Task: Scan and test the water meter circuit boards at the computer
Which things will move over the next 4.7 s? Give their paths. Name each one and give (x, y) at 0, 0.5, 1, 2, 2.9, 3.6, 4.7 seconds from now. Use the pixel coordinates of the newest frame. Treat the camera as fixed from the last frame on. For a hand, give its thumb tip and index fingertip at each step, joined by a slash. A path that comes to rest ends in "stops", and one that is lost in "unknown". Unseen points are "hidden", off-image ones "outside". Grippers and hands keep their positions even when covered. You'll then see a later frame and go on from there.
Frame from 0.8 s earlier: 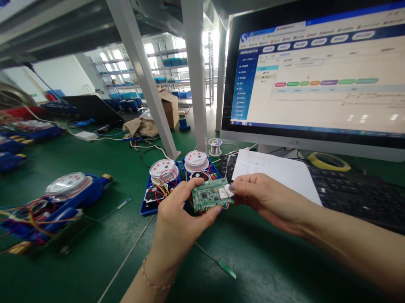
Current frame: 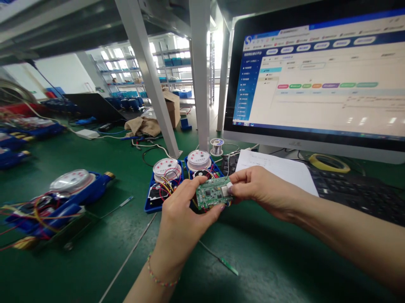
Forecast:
right hand: (231, 197)/(230, 198) (229, 194)/(228, 196) (229, 195)/(233, 197) (229, 199)/(229, 195) (248, 174)/(244, 176) (234, 187)/(230, 182) (224, 187)/(231, 187)

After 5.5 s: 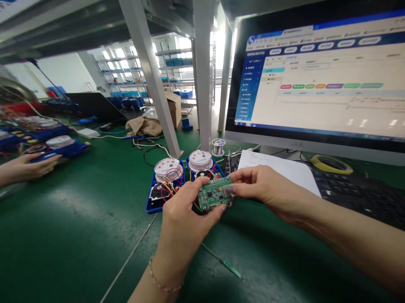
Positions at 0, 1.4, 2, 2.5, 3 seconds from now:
right hand: (229, 194)/(227, 186) (233, 197)/(235, 195) (251, 161)/(241, 153) (254, 181)/(255, 189) (224, 191)/(233, 195)

